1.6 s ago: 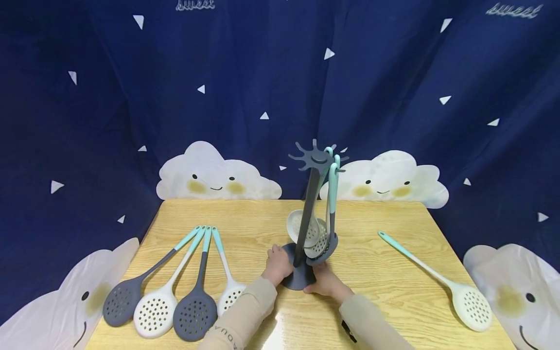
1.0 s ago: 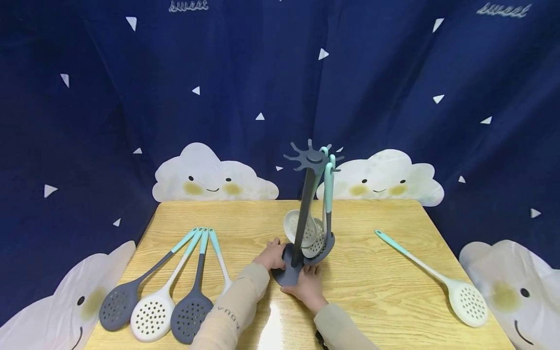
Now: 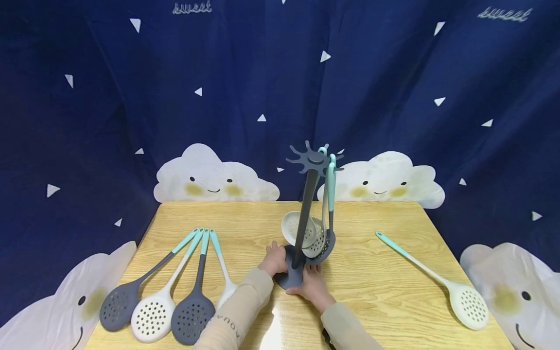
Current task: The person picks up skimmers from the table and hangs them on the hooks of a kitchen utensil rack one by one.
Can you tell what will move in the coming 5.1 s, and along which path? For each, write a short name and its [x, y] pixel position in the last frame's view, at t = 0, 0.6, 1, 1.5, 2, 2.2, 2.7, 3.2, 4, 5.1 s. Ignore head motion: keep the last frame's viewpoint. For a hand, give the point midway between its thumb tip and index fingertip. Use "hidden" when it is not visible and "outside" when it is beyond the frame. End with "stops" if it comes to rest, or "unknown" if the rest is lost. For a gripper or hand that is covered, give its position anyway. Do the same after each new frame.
left hand: [288, 262] [288, 264] [289, 265] [289, 267] [290, 269] [290, 270] [290, 269] [289, 268] [281, 259] [284, 172]
right hand: [297, 273] [301, 273] [304, 273] [304, 272] [306, 272] [306, 272] [307, 272] [306, 271] [326, 271] [404, 251]

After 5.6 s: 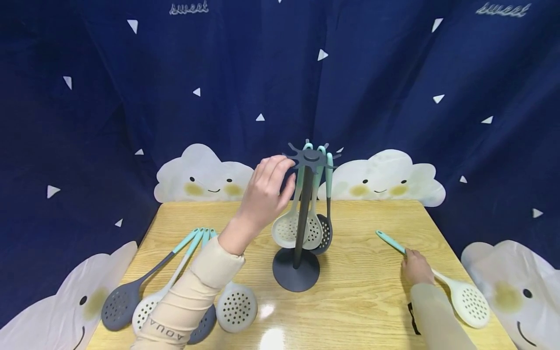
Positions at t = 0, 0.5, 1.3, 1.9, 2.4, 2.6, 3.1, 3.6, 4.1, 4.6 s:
white skimmer with mint handle: [440, 277] [438, 279] [434, 270] [407, 237] [389, 222] [383, 219] [370, 217] [359, 220] [351, 221] [343, 221]
right hand: [407, 255] [408, 255] [407, 245] [394, 217] [384, 203] [379, 200] [368, 201] [355, 204] [347, 206] [341, 205]

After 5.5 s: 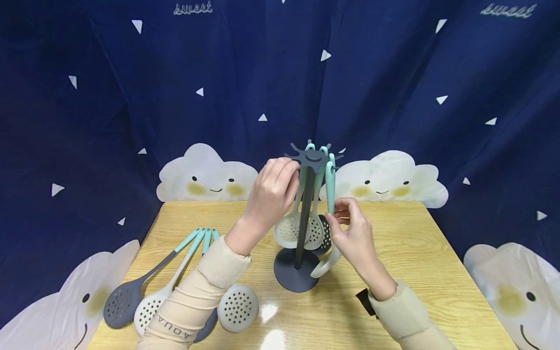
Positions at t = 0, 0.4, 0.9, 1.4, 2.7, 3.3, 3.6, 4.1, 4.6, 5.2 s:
white skimmer with mint handle: [234, 287] [234, 287] [234, 287] [234, 287] [234, 287] [234, 287] [234, 287] [234, 287] [224, 280] [226, 280]
right hand: [333, 211] [329, 209] [328, 209] [347, 176] [342, 158] stops

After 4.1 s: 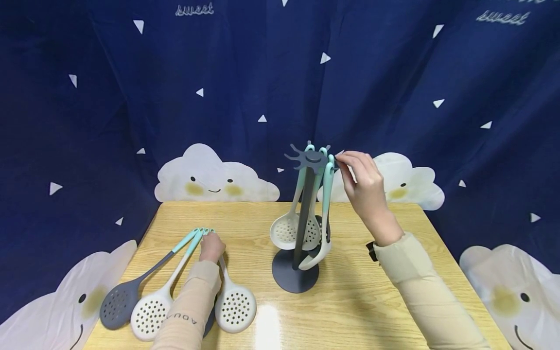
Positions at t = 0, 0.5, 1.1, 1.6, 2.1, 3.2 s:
white skimmer with mint handle: [227, 279] [228, 277] [230, 277] [235, 273] [247, 255] [282, 236]
left hand: [219, 241] [221, 247] [222, 250] [235, 237] [253, 213] [289, 209]

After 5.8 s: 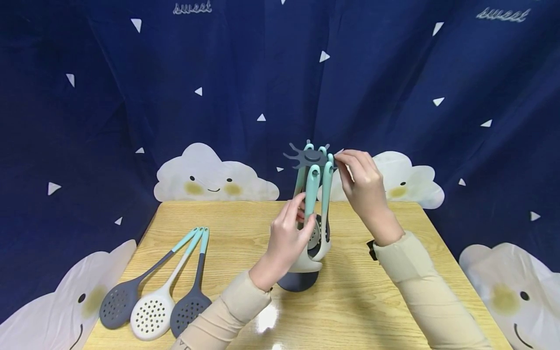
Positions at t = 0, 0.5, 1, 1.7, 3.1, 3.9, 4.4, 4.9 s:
gray skimmer with mint handle: [198, 285] [198, 285] [198, 285] [198, 285] [198, 285] [206, 309] [208, 308] [213, 295]
left hand: [312, 205] [311, 204] [304, 204] [254, 193] [206, 248] [207, 248] [217, 246] [233, 230]

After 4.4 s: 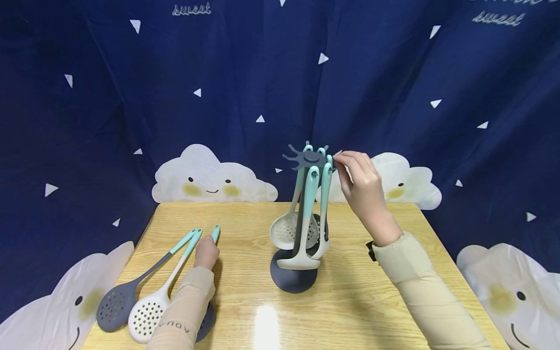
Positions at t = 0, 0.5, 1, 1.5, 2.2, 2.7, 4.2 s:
gray skimmer with mint handle: [208, 309] [214, 295] [227, 267] [235, 243] [251, 225] [260, 221] [274, 224]
left hand: [215, 247] [231, 231] [242, 211] [251, 200] [266, 197] [274, 198] [287, 199]

